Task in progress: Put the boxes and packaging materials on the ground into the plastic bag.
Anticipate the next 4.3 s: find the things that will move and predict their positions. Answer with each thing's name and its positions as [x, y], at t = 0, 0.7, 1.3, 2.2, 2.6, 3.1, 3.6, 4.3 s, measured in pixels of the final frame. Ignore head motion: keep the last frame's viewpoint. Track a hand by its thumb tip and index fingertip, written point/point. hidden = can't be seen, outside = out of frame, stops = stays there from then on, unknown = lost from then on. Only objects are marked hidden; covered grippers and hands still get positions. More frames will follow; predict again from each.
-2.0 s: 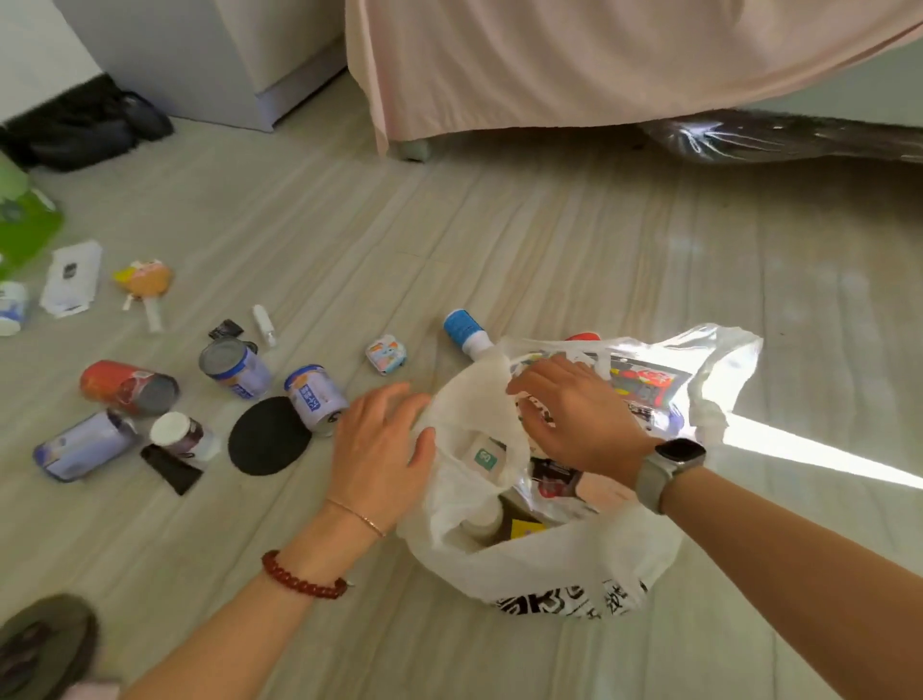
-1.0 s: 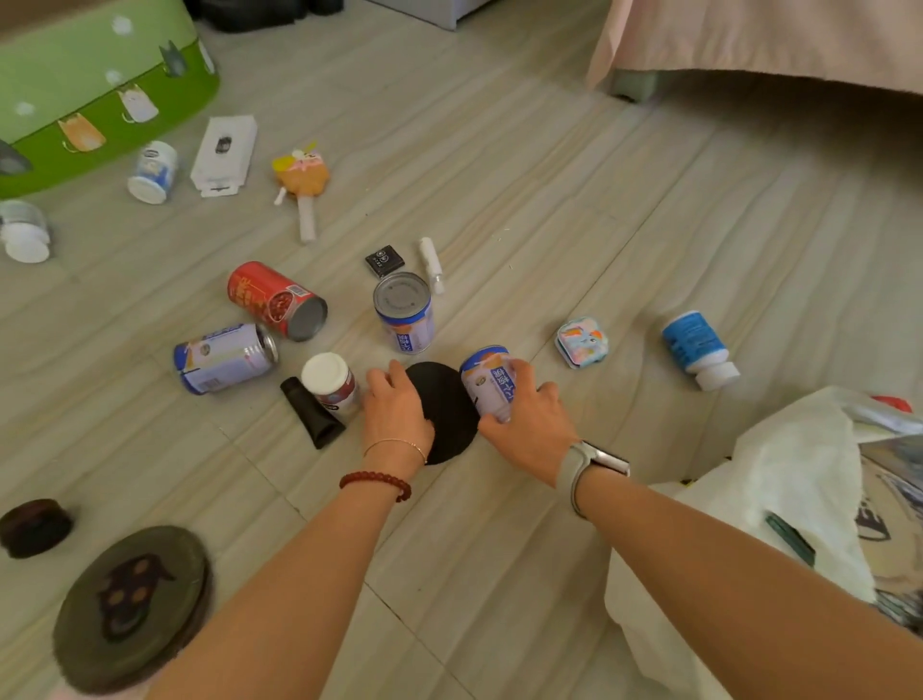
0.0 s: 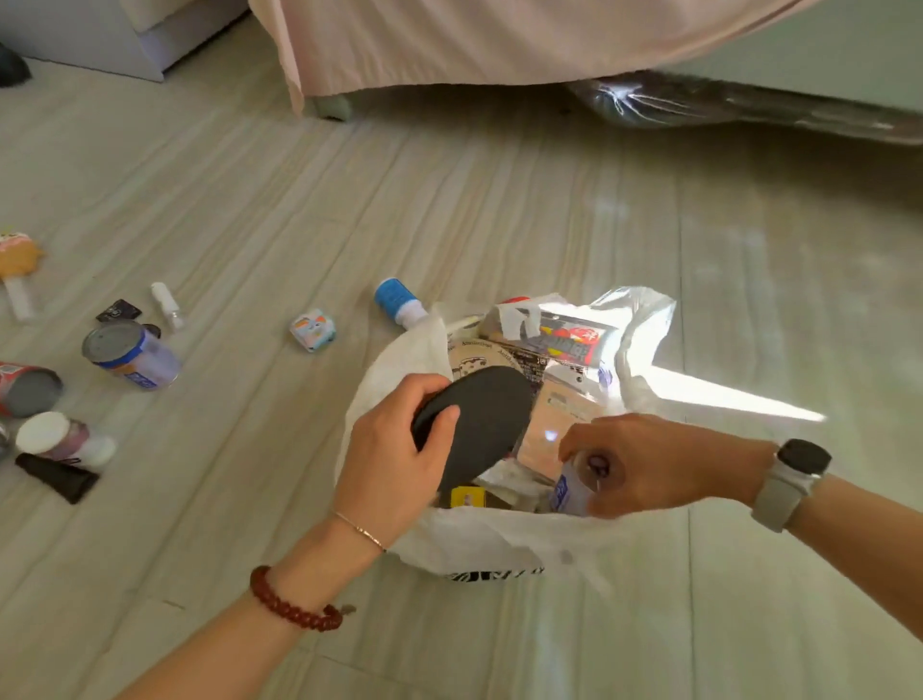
white plastic bag: [498, 440] [498, 440] [515, 457] [522, 453] [498, 476] [284, 525] [268, 501] [268, 501]
black round mat: [473, 426] [517, 442] [322, 498] stops
lavender and blue drink can: [581, 483] [576, 537] [576, 537] [576, 537] hidden hidden hidden hidden
red can with white lid: [515, 300] [515, 300] [515, 300] [515, 300] [515, 300] [515, 300] [515, 300] [498, 332]
left hand: [457, 407]/[455, 388] [513, 419]/[507, 392] [498, 459]/[482, 391] [442, 297]/[432, 309] [331, 335]/[338, 350] outside [136, 433]/[172, 389] [379, 286]/[365, 266]
right hand: [581, 501]/[552, 457] [593, 494]/[567, 463] [682, 406]/[687, 384] [584, 310]/[593, 255] [497, 383]/[480, 363] [279, 381]/[291, 382] [280, 365]/[267, 325] [483, 300]/[485, 291]

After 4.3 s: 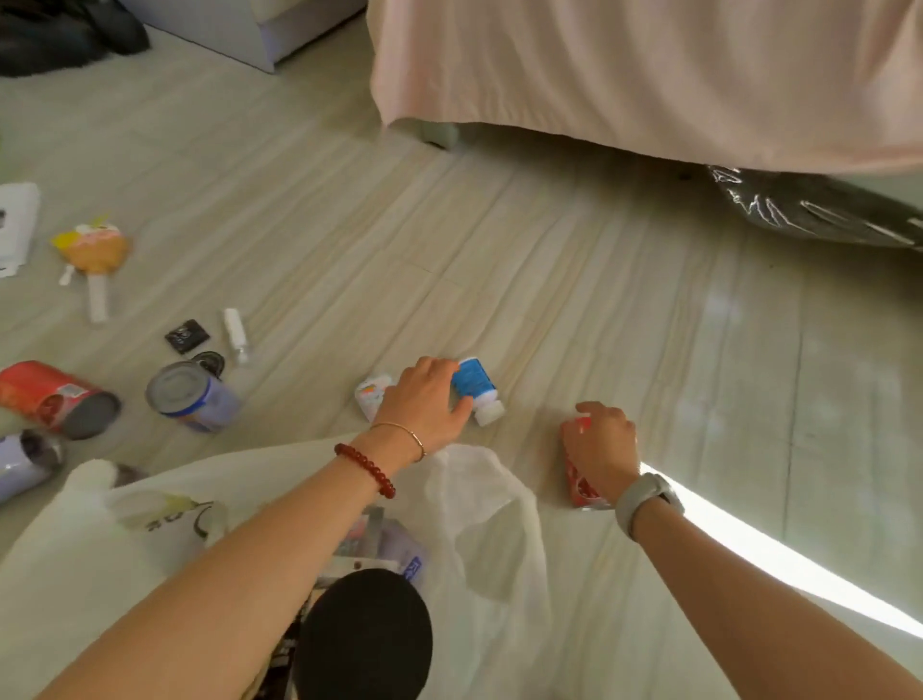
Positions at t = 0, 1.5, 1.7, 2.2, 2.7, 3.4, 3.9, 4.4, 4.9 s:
white plastic bag: [288, 585] [288, 585] [288, 585] [288, 585] [305, 618] [293, 621] [298, 686] [323, 625] [323, 625]
blue bottle with white cap: [477, 390] [299, 530] [312, 477] [312, 486] [272, 501] stops
red can with white lid: [586, 465] [339, 550] [345, 523] [258, 590] stops
small colorful packet: [375, 395] [375, 395] [375, 395] [375, 395] [375, 395] [375, 395] [375, 395] [375, 395] [374, 415]
left hand: [467, 394]/[454, 360] [292, 570]/[300, 466] [301, 512]/[311, 434] [305, 500]/[314, 458] [222, 447]/[218, 464] [221, 494]/[208, 431] [207, 578]/[233, 547] [143, 494]/[127, 461] [136, 470]/[95, 442]
right hand: [575, 424]/[576, 405] [361, 532]/[344, 471] [376, 521]/[357, 474] [387, 450]/[407, 429] [423, 410]/[413, 422] [340, 431]/[342, 380] [325, 544]/[313, 531] [287, 450]/[294, 442] [369, 425]/[362, 406]

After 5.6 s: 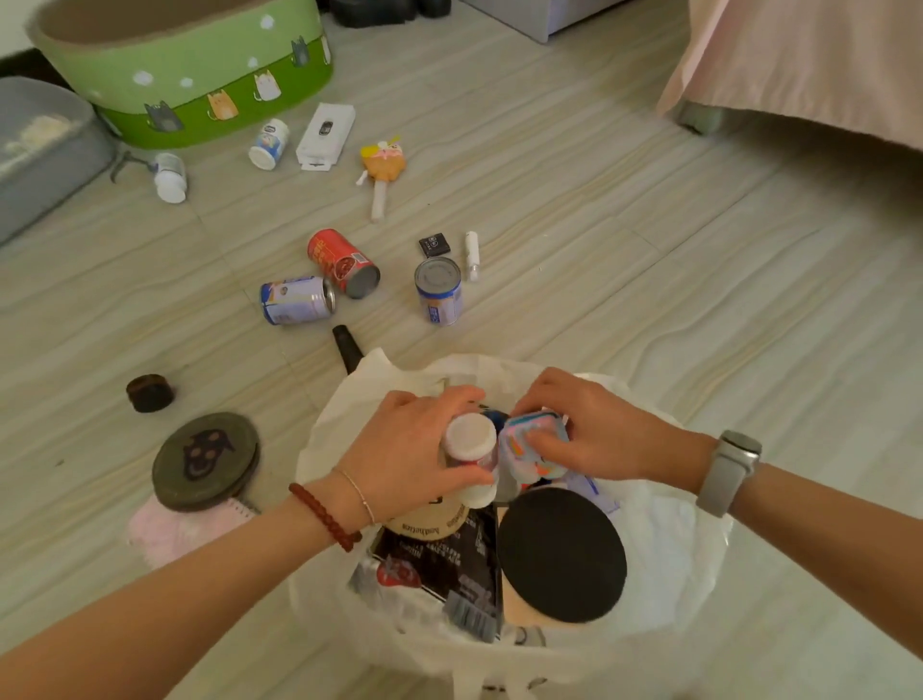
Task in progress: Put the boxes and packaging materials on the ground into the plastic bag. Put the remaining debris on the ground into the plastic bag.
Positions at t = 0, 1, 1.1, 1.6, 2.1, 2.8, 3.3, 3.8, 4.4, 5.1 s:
white plastic bag: [505, 527] [504, 478] [509, 456] [526, 413] stops
white bottle with pink label: [472, 456] [525, 416] stops
small colorful packet: [534, 446] [575, 407] [575, 407] [575, 407] [575, 407] [575, 407] [575, 407] hidden hidden hidden
round olive tin with cartoon print: [206, 460] [206, 460] [206, 460] [206, 460] [206, 460] [155, 426] [291, 264] [434, 304] [530, 330] [530, 330]
pink spiral notebook: [185, 530] [185, 530] [185, 530] [185, 530] [185, 530] [188, 543] [479, 307] [561, 363] [577, 364] [577, 364]
left hand: [501, 470]/[486, 392] [405, 315]/[408, 322] [402, 278]/[409, 288] [293, 338]/[269, 305] [153, 496]/[116, 499] [128, 420]/[113, 407] [238, 235]/[185, 189] [477, 372]/[493, 321] [442, 367]/[444, 329] unknown
right hand: [521, 430]/[508, 417] [584, 311]/[585, 336] [597, 284]/[591, 305] [385, 305]/[359, 264] [236, 508]/[267, 492] [221, 506]/[222, 488] [559, 234]/[535, 209] [614, 317]/[605, 295] [520, 383]/[508, 363] unknown

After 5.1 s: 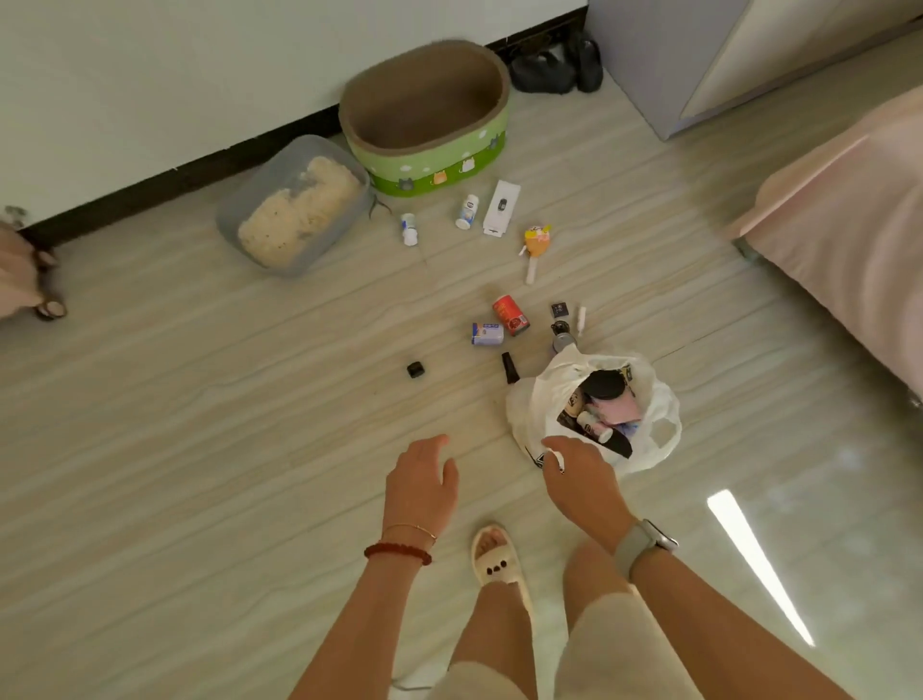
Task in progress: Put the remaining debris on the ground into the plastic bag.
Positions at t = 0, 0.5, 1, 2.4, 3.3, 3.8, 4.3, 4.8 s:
white plastic bag: [594, 411] [594, 411] [594, 411] [594, 411] [570, 409] [567, 408] [566, 399] [566, 399]
lavender and blue drink can: [487, 333] [487, 333] [487, 333] [490, 334] [602, 397] [576, 425] [580, 432] [580, 432]
left hand: [447, 454]/[444, 426] [264, 383]/[268, 368] [198, 143]/[215, 141] [480, 344]/[498, 324] [592, 401]/[619, 394] [581, 429]/[597, 424] [577, 401]/[596, 403] [508, 334]/[536, 318]
right hand: [549, 451]/[541, 436] [433, 369]/[436, 363] [314, 184]/[326, 189] [428, 359]/[433, 360] [570, 416]/[572, 415] [539, 429]/[540, 431] [536, 424]/[544, 426] [510, 366]/[524, 358]

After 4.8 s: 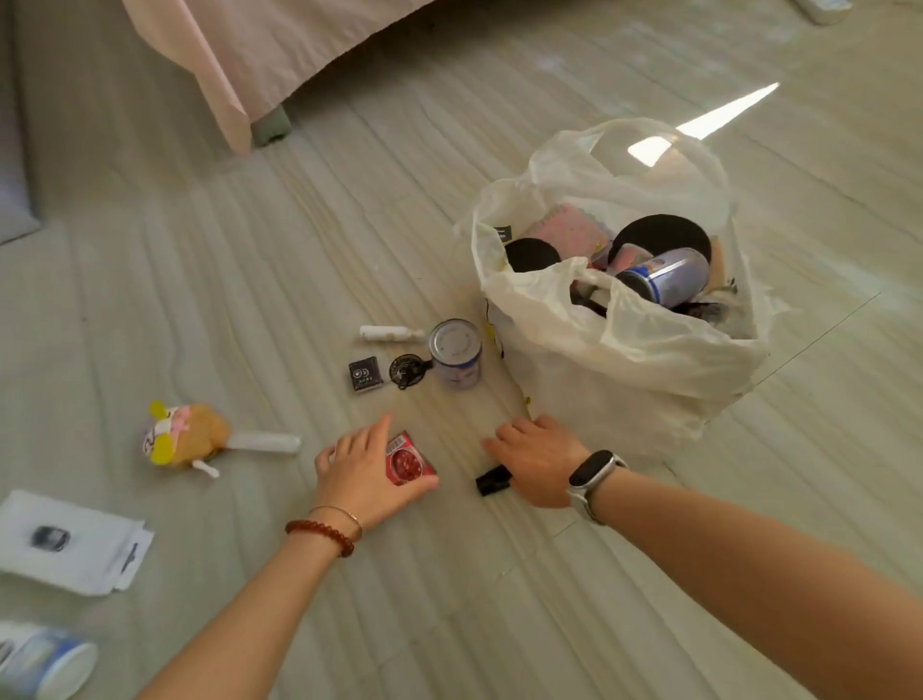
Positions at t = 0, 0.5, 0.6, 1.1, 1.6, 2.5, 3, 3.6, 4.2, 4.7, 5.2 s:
white plastic bag: [620, 289] [620, 289] [620, 289] [628, 305] [641, 298] [609, 285] [609, 285] [609, 285] [643, 299] [645, 296] [623, 325]
lavender and blue drink can: [456, 354] [456, 354] [456, 354] [456, 354] [456, 354] [456, 354] [455, 388] [708, 194] [743, 209] [797, 461] [797, 461]
red can with white lid: [399, 462] [405, 423] [415, 398] [541, 246] [598, 249] [581, 261] stops
black cosmetic tube: [496, 479] [577, 298] [656, 241] [713, 305] [713, 305] [713, 305] [713, 305] hidden hidden hidden hidden
black square tag with cord: [365, 374] [365, 374] [365, 374] [365, 374] [365, 374] [365, 374] [368, 381] [539, 107] hidden hidden hidden
left hand: [436, 474]/[389, 410] [432, 440]/[392, 386] [450, 408]/[405, 355] [587, 213]/[520, 214] [621, 283]/[611, 271] [372, 401]/[352, 365] [382, 387]/[362, 359] [567, 105]/[527, 51] [670, 274]/[650, 279] [683, 284]/[640, 316] [507, 219]/[509, 264]
right hand: [516, 464]/[488, 432] [559, 309]/[575, 259] [638, 252]/[665, 211] [660, 348]/[646, 349] [675, 363]/[673, 360] [432, 371]/[418, 317] [441, 397]/[433, 361] [690, 211]/[740, 170] [713, 252]/[728, 212] [744, 268]/[739, 287] [703, 309]/[675, 342]

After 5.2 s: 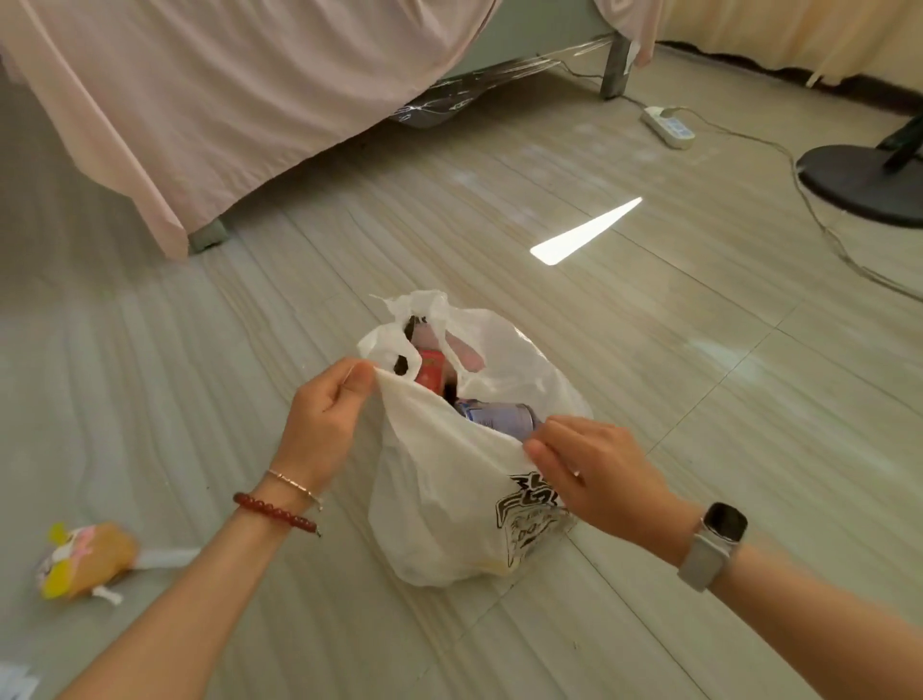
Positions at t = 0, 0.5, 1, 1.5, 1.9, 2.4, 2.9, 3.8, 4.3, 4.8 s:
white plastic bag: [473, 440] [485, 445] [482, 451] [504, 451] [530, 455] [524, 464] stops
orange cartoon toy with clear handle: [95, 559] [95, 559] [95, 559] [95, 559] [95, 559] [95, 559] [95, 559] [227, 593] [429, 495] [549, 405]
small white spray tube: [312, 431] [312, 431] [312, 431] [312, 431] [312, 431] [312, 431] [312, 431] [387, 351] hidden hidden
left hand: [376, 357]/[386, 388] [437, 538]/[447, 509] [457, 574]/[441, 574] [441, 545]/[462, 495] [446, 519]/[456, 473] [376, 486]/[385, 446] [189, 575]/[193, 554] [192, 444]/[203, 449] [343, 360]/[362, 364] [427, 404]/[361, 389]
right hand: [524, 429]/[525, 446] [582, 456]/[585, 462] [516, 423]/[526, 369] [651, 452]/[646, 455] [688, 509]/[684, 476] [449, 451]/[436, 420] [312, 463]/[302, 421] [373, 368]/[370, 333] [438, 457]/[430, 422] [540, 407]/[565, 398]

